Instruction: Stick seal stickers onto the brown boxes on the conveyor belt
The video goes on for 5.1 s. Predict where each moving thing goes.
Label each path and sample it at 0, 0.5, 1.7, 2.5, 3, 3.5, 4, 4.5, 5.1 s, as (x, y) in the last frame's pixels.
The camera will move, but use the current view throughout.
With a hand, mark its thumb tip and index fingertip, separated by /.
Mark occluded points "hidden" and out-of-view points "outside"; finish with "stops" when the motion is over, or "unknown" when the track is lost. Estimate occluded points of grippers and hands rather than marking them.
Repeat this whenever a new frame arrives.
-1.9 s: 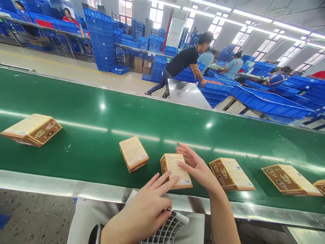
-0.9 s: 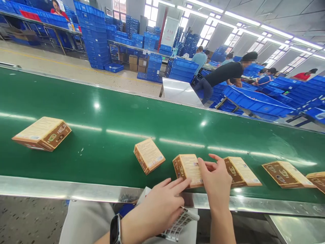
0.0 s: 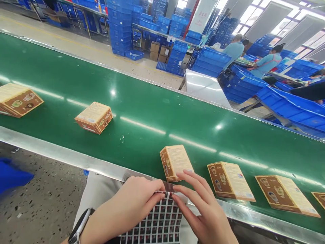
sheet of seal stickers: (155, 222) (167, 220) (181, 222) (147, 210) (147, 206) (143, 202) (153, 214) (153, 218) (160, 222)
brown and cream box: (177, 163) (177, 163) (211, 173) hidden hidden hidden hidden hidden hidden
brown and cream box: (94, 117) (94, 117) (94, 117) (94, 117) (94, 117) (94, 117) (170, 149) (176, 161) (188, 165)
left hand: (158, 191)/(159, 202) (167, 195)/(165, 204) (188, 203)/(187, 207) (150, 190)/(152, 196) (150, 186)/(151, 191) (144, 181)/(146, 187) (155, 198)/(156, 203) (157, 196)/(156, 206) (168, 201)/(168, 211)
right hand: (177, 195)/(172, 188) (207, 172)/(203, 175) (225, 163)/(230, 166) (166, 189)/(161, 184) (161, 185)/(160, 187) (168, 177)/(167, 182) (169, 148)/(177, 134) (186, 159)/(181, 158) (193, 158)/(197, 166)

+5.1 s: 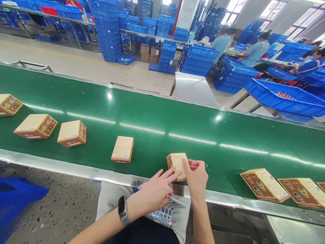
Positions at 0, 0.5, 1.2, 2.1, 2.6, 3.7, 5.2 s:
sheet of seal stickers: (161, 214) (162, 207) (152, 197) (161, 201) (164, 198) (153, 196) (164, 197)
brown and cream box: (178, 166) (276, 195) stops
brown and cream box: (122, 149) (122, 149) (122, 149) (163, 155) (171, 159) (237, 179) (237, 179)
brown and cream box: (72, 134) (72, 134) (72, 134) (72, 134) (72, 134) (72, 134) (161, 152)
left hand: (167, 197)/(168, 204) (158, 188)/(160, 189) (151, 178)/(150, 185) (160, 186)/(158, 192) (163, 187)/(163, 191) (150, 176)/(150, 182) (160, 178)/(160, 183)
right hand: (185, 158)/(190, 164) (163, 180)/(163, 181) (165, 172)/(165, 176) (171, 151)/(171, 155) (184, 151)/(187, 153) (160, 175)/(156, 180) (172, 143)/(177, 142)

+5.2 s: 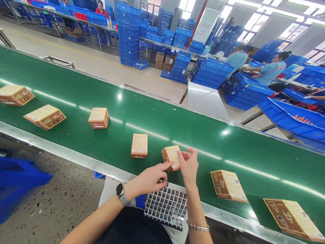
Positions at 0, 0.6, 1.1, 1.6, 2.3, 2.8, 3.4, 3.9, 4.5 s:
sheet of seal stickers: (166, 205) (160, 204) (158, 203) (157, 205) (165, 206) (160, 199) (158, 198) (153, 180) (161, 185)
brown and cream box: (172, 158) (279, 200) stops
brown and cream box: (139, 146) (139, 146) (139, 146) (167, 156) (177, 159) (266, 196) stops
brown and cream box: (99, 118) (99, 118) (99, 118) (99, 118) (99, 118) (99, 118) (99, 118) (156, 138) (164, 141)
left hand: (163, 184)/(163, 189) (158, 181)/(160, 185) (157, 177)/(157, 185) (159, 185)/(160, 189) (169, 189)/(171, 195) (161, 178)/(161, 181) (158, 169)/(149, 177) (155, 154)/(151, 157) (166, 157)/(159, 161)
right hand: (179, 150)/(184, 150) (166, 180)/(161, 176) (166, 177)/(161, 179) (179, 151)/(175, 152) (186, 152)/(190, 153) (167, 178)/(165, 175) (165, 172)/(162, 175) (164, 129)/(163, 132) (170, 133)/(170, 134)

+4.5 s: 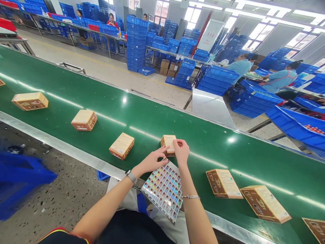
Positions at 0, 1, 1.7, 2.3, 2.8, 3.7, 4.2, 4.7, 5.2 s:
sheet of seal stickers: (165, 190) (161, 199) (138, 206) (145, 210) (150, 210) (155, 210) (145, 197) (150, 200) (154, 202)
brown and cream box: (169, 145) (233, 176) stops
brown and cream box: (122, 146) (122, 146) (150, 157) (159, 160) (167, 163) (237, 195) stops
brown and cream box: (84, 120) (84, 120) (84, 120) (84, 120) (84, 120) (84, 120) (84, 120) (150, 147) (158, 150)
left hand: (170, 162)/(163, 165) (157, 169)/(149, 179) (144, 175)/(141, 183) (154, 184)/(153, 194) (161, 188)/(159, 197) (155, 178)/(150, 187) (145, 172)/(143, 178) (151, 175)/(148, 182) (157, 179)/(152, 186)
right hand: (174, 137)/(174, 139) (163, 170)/(159, 173) (162, 149)/(161, 148) (166, 156)/(164, 158) (178, 156)/(182, 157) (158, 175)/(155, 178) (159, 142)/(156, 145) (159, 140)/(158, 143) (167, 141)/(170, 143)

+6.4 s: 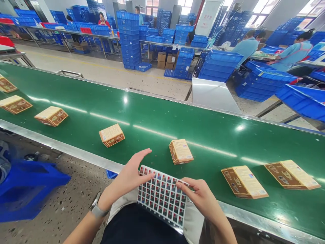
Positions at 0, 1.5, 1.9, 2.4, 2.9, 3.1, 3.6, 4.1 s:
sheet of seal stickers: (162, 197) (159, 219) (161, 215) (162, 216) (162, 217) (162, 215) (162, 221) (158, 204)
brown and cream box: (112, 135) (112, 135) (112, 135) (112, 135) (112, 135) (112, 135) (112, 135) (166, 163)
left hand: (156, 175)/(157, 159) (160, 203)/(160, 210) (162, 200)/(163, 207) (163, 199)/(163, 208) (162, 200)/(162, 209) (162, 201)/(160, 209) (163, 211)/(161, 215) (157, 196)/(156, 202)
right hand: (175, 182)/(180, 197) (170, 200)/(169, 209) (173, 200)/(171, 201) (178, 200)/(175, 205) (180, 202)/(177, 198) (183, 201)/(176, 199) (184, 160)/(190, 149) (177, 155)/(176, 149)

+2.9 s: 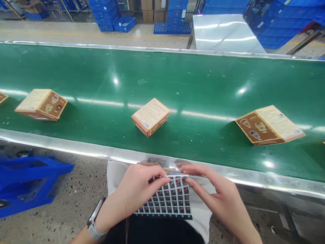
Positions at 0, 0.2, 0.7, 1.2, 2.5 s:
sheet of seal stickers: (167, 198) (166, 195) (168, 199) (161, 183) (171, 186)
brown and cream box: (150, 117) (150, 117) (150, 117) (165, 136) (198, 139)
left hand: (165, 178)/(166, 188) (165, 179)/(164, 187) (167, 189)/(165, 194) (159, 175)/(158, 181) (171, 174)/(170, 180)
right hand: (188, 178)/(183, 173) (191, 177)/(183, 176) (188, 127)/(196, 112) (178, 123)/(177, 116) (219, 149)/(215, 148)

